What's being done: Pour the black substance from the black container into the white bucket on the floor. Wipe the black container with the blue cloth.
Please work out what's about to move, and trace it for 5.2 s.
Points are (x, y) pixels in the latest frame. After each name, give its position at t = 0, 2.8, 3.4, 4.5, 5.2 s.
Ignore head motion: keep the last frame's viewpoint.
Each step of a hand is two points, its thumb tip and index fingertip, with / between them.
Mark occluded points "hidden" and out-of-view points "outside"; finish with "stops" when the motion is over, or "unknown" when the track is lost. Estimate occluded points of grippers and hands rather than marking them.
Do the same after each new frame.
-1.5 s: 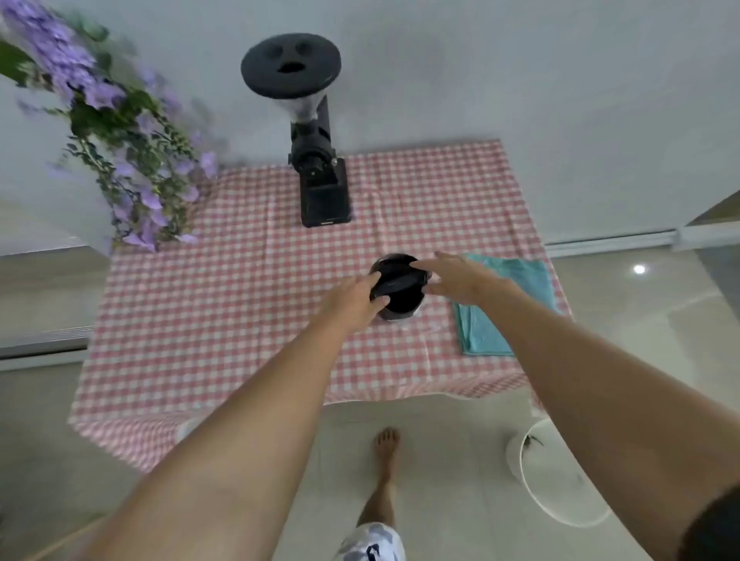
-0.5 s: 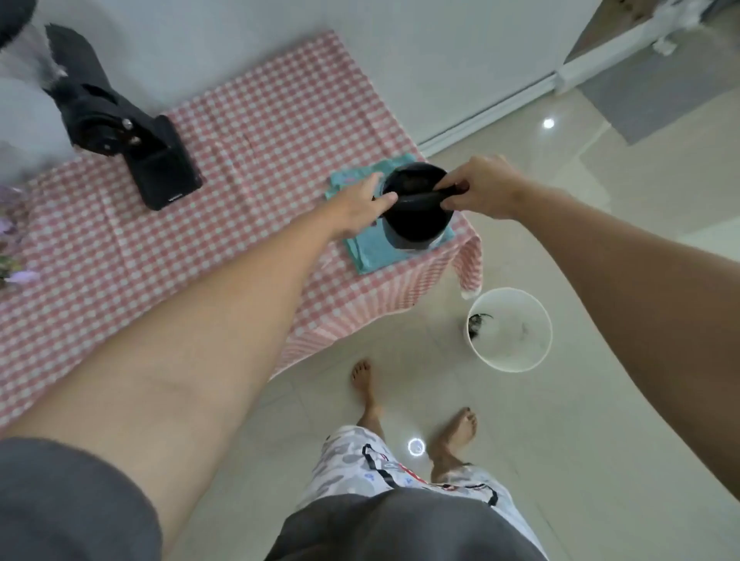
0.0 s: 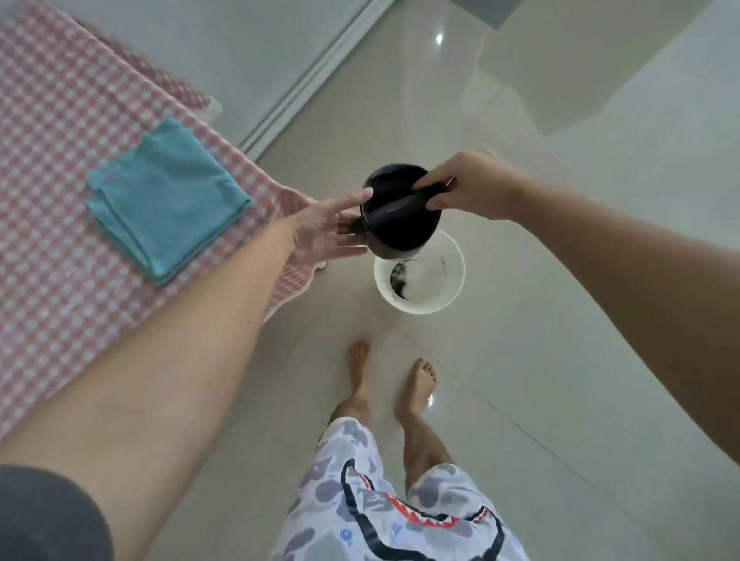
black knock box container: (399, 211) (420, 265) (433, 273) (30, 258) outside
left hand: (376, 201)/(377, 226) (426, 269)/(415, 256) (426, 265)/(431, 249) (35, 282)/(8, 297) outside
right hand: (432, 207)/(416, 190) (443, 283)/(448, 265) (447, 276)/(444, 268) (24, 228)/(18, 217) (207, 196)/(182, 176)

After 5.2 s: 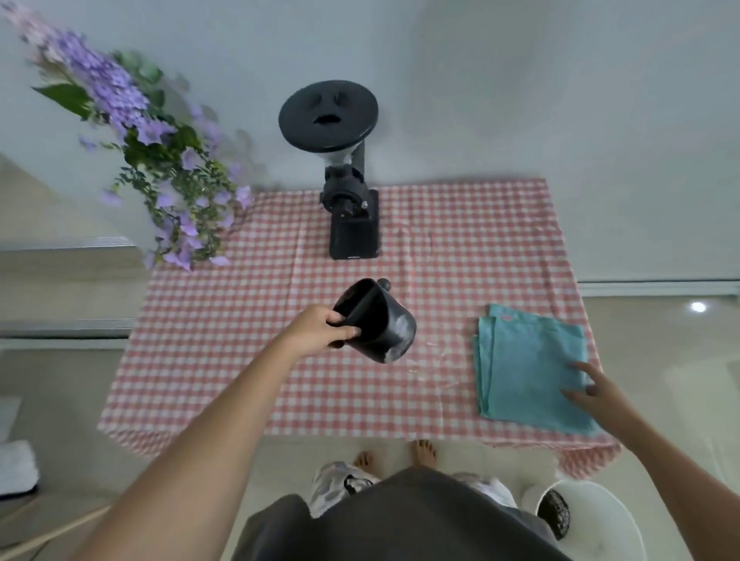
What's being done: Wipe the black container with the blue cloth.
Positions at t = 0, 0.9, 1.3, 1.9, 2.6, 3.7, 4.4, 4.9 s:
black knock box container: (376, 320) (323, 287) (303, 286) (289, 279) (287, 277) (283, 313) (278, 266) (282, 251)
blue cloth: (534, 368) (363, 285) (339, 279) (324, 273) (323, 266) (318, 291) (318, 275) (341, 258)
left hand: (356, 333)/(354, 336) (322, 304)/(328, 313) (297, 305)/(308, 314) (285, 296)/(298, 304) (288, 287)/(301, 301) (287, 292)/(307, 275) (257, 242)/(271, 230) (238, 225)/(260, 201)
right hand: (566, 398)/(562, 370) (338, 314)/(333, 284) (311, 300)/(315, 254) (299, 277)/(293, 245) (295, 311)/(302, 257) (288, 250)/(280, 232) (298, 242)/(295, 214) (330, 224)/(311, 218)

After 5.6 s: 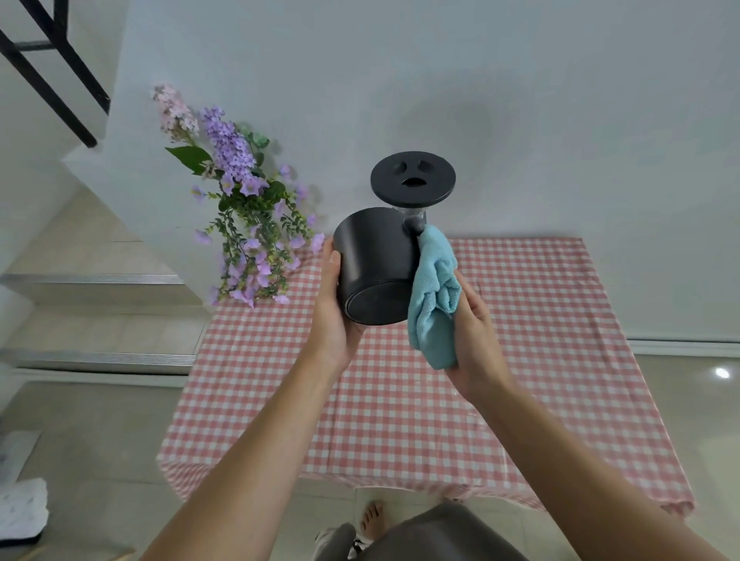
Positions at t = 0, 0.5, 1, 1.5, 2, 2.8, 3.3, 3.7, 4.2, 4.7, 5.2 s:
black knock box container: (377, 266) (380, 273) (382, 273) (384, 270) (400, 278) (404, 306) (406, 311) (413, 316) (401, 307) (426, 317) (459, 323)
blue cloth: (434, 297) (432, 293) (435, 303) (436, 295) (446, 307) (453, 292) (441, 288) (446, 287) (443, 305) (504, 347) (569, 387)
left hand: (342, 251)/(365, 253) (363, 268)/(389, 273) (349, 247)/(386, 258) (365, 246)/(384, 255) (372, 260)/(375, 241) (428, 345)/(408, 255) (422, 352)/(404, 259) (429, 357)/(414, 265) (430, 342)/(416, 260) (449, 354)/(412, 281) (494, 353)/(428, 295)
right hand: (438, 284)/(420, 268) (431, 268)/(413, 256) (441, 283)/(426, 264) (442, 286)/(427, 265) (449, 292)/(438, 266) (438, 296)/(423, 284) (431, 307)/(413, 297) (437, 313)/(424, 308) (429, 312)/(410, 290) (493, 336)/(478, 323) (552, 410)/(551, 379)

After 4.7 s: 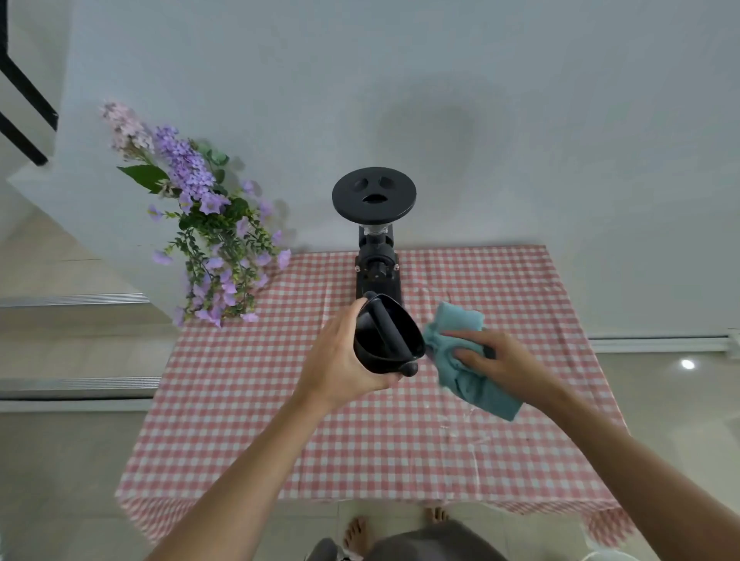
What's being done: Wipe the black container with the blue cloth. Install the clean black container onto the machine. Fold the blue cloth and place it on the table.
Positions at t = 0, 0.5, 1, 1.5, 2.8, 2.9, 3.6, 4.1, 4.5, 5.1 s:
black knock box container: (387, 335) (419, 340) (412, 354) (386, 329) stops
blue cloth: (468, 360) (537, 394) (550, 408) (550, 408) (550, 408) (550, 408) (552, 437) (583, 382) (572, 357) (555, 432)
left hand: (411, 372)/(373, 298) (456, 369)/(391, 311) (417, 378)/(378, 323) (382, 355)/(365, 314) (535, 422)/(504, 419) (549, 428)/(511, 420) (546, 404)/(541, 396) (573, 350)/(571, 344) (542, 386)/(556, 375) (566, 474)/(528, 409)
right hand: (455, 351)/(439, 339) (519, 419)/(518, 387) (423, 380)/(427, 323) (384, 351)/(395, 307) (606, 442)/(630, 449) (595, 442)/(617, 440) (595, 431)/(594, 373) (641, 356)/(632, 356) (656, 387)/(628, 369) (555, 460)/(546, 413)

